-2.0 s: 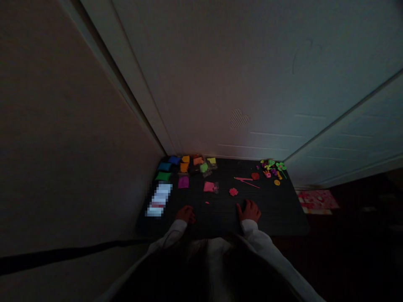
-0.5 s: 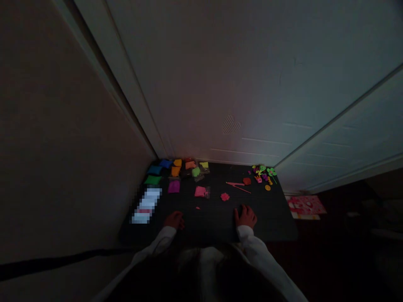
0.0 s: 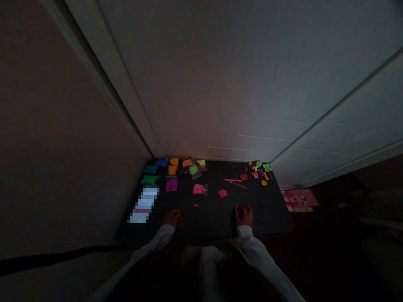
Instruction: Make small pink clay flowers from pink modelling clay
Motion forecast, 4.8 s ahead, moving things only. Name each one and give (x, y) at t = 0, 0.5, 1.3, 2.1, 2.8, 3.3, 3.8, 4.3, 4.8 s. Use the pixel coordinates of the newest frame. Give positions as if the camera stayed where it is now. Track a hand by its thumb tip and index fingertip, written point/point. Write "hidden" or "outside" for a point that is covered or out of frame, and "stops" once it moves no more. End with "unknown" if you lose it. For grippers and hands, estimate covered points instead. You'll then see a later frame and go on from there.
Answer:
thin pink clay strip: (236, 206) (236, 206) (216, 209) stops
right hand: (240, 207)/(243, 203) (239, 205)/(242, 202) (217, 211)/(218, 206) (219, 211)/(219, 206) (219, 207)/(221, 203) stops

